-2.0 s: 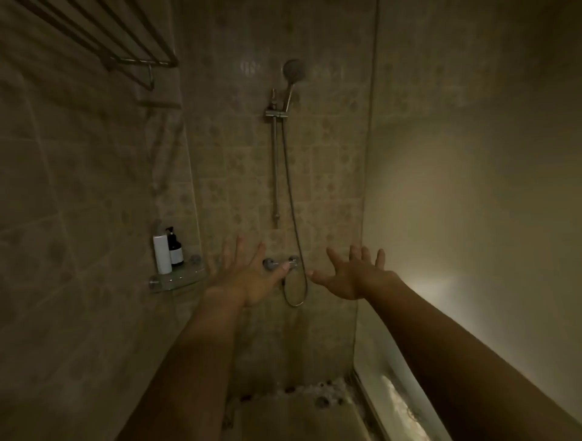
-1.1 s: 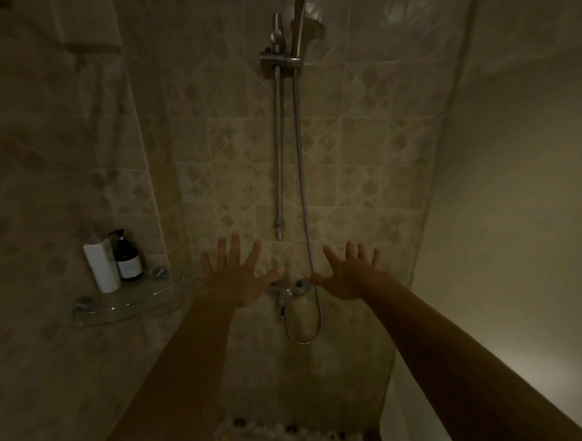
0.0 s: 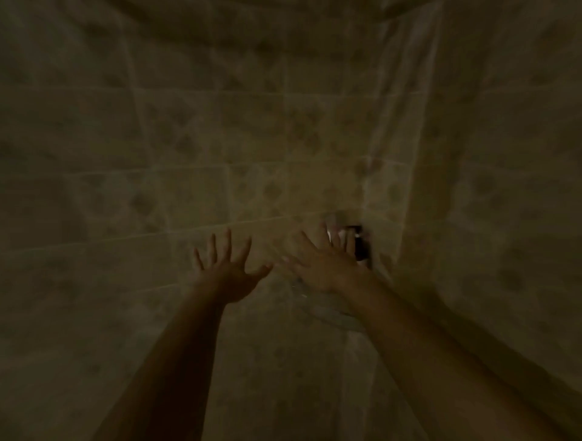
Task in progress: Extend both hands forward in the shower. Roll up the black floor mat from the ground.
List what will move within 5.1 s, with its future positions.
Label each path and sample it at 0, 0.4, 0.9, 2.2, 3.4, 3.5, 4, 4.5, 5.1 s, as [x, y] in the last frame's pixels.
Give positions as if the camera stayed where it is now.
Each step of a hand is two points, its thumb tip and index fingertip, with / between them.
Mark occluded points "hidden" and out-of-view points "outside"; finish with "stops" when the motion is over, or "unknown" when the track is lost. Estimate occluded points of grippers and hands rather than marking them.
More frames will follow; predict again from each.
left hand: [272, 264]/[249, 233] [136, 282]/[90, 263] outside outside outside outside outside outside outside
right hand: [286, 256]/[300, 228] [146, 276]/[149, 248] outside outside outside outside outside outside outside

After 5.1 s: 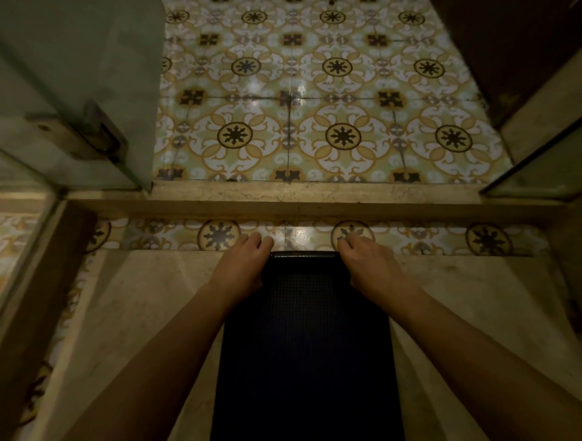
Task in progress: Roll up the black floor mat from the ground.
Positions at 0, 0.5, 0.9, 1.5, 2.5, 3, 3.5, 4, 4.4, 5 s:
black floor mat: [306, 346] [306, 349] [306, 356] [306, 360] [306, 371] [307, 378] [309, 381] [307, 392] [308, 394] [307, 398]
left hand: [260, 273]/[264, 253] [258, 267]/[266, 258] [258, 269]/[264, 261] [256, 272]/[264, 269] [260, 288]/[266, 275] [259, 290]/[267, 277] [261, 297]/[267, 287] [262, 299]/[267, 288] [263, 306]/[267, 299] [263, 318]/[264, 308]
right hand: [361, 266]/[347, 251] [359, 268]/[347, 257] [358, 272]/[343, 253] [359, 278]/[346, 267] [359, 288]/[351, 278] [364, 289]/[352, 280] [370, 297]/[356, 283] [368, 309]/[355, 290] [360, 320]/[352, 299] [364, 325]/[354, 306]

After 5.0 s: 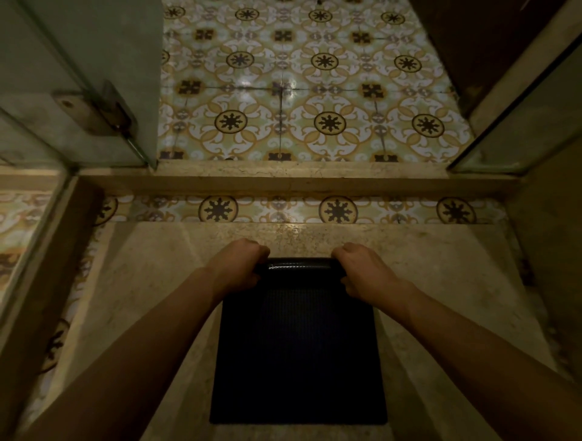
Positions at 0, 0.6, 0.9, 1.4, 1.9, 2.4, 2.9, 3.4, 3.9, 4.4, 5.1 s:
black floor mat: [298, 337] [300, 343] [299, 344] [298, 322] [299, 319] [300, 322] [300, 328] [300, 329] [303, 296] [302, 300] [303, 307]
left hand: [260, 274]/[260, 265] [258, 282]/[267, 264] [256, 284]/[266, 266] [259, 268]/[265, 252] [258, 272]/[266, 255] [258, 283]/[264, 266] [259, 292]/[262, 276] [259, 297]/[266, 278] [261, 272]/[264, 252] [256, 277]/[263, 259] [255, 291]/[261, 275]
right hand: [346, 277]/[338, 263] [348, 284]/[341, 269] [348, 285]/[342, 270] [346, 273]/[342, 255] [351, 273]/[344, 257] [350, 282]/[342, 266] [351, 293]/[342, 278] [349, 298]/[343, 282] [348, 271]/[340, 251] [348, 276]/[341, 257] [358, 289]/[348, 271]

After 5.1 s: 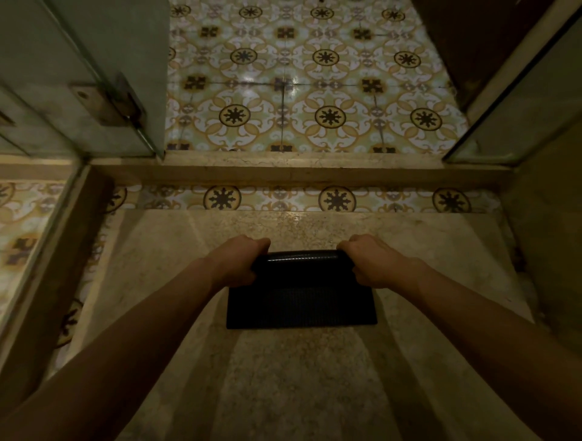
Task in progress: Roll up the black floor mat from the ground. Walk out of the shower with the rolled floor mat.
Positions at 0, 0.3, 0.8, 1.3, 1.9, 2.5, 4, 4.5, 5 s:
black floor mat: [302, 287] [303, 291] [303, 293] [304, 297] [303, 284] [306, 276] hidden hidden hidden
left hand: [257, 272]/[263, 256] [258, 280]/[274, 260] [261, 286]/[271, 267] [262, 295]/[268, 278] [261, 279]/[271, 257] [264, 282]/[270, 259] unknown
right hand: [355, 270]/[345, 254] [354, 276]/[346, 261] [358, 281]/[352, 269] [355, 295]/[348, 273] [353, 281]/[348, 261] [353, 287]/[347, 259] unknown

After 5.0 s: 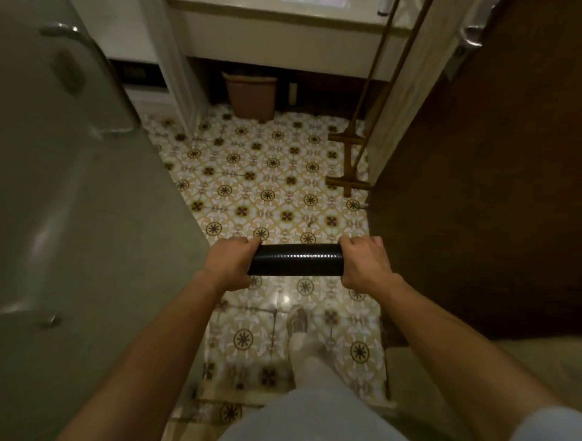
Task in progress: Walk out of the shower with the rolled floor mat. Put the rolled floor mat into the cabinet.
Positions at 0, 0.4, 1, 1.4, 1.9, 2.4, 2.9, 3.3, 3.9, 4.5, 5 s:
black floor mat: [296, 260] [278, 153] [223, 77] [181, 48] [123, 24] [62, 1] outside outside outside [131, 11] [131, 16]
left hand: [248, 280]/[255, 253] [238, 170]/[242, 148] [194, 91]/[194, 75] [158, 66]/[155, 50] [105, 39]/[100, 26] [40, 9]/[38, 1] outside outside outside [115, 5]/[116, 10] [116, 11]/[118, 17]
right hand: [342, 276]/[342, 249] [314, 165]/[313, 143] [253, 82]/[250, 68] [209, 49]/[203, 37] [154, 25]/[143, 15] [93, 3]/outside outside outside outside [148, 10]/[151, 15] [147, 14]/[149, 18]

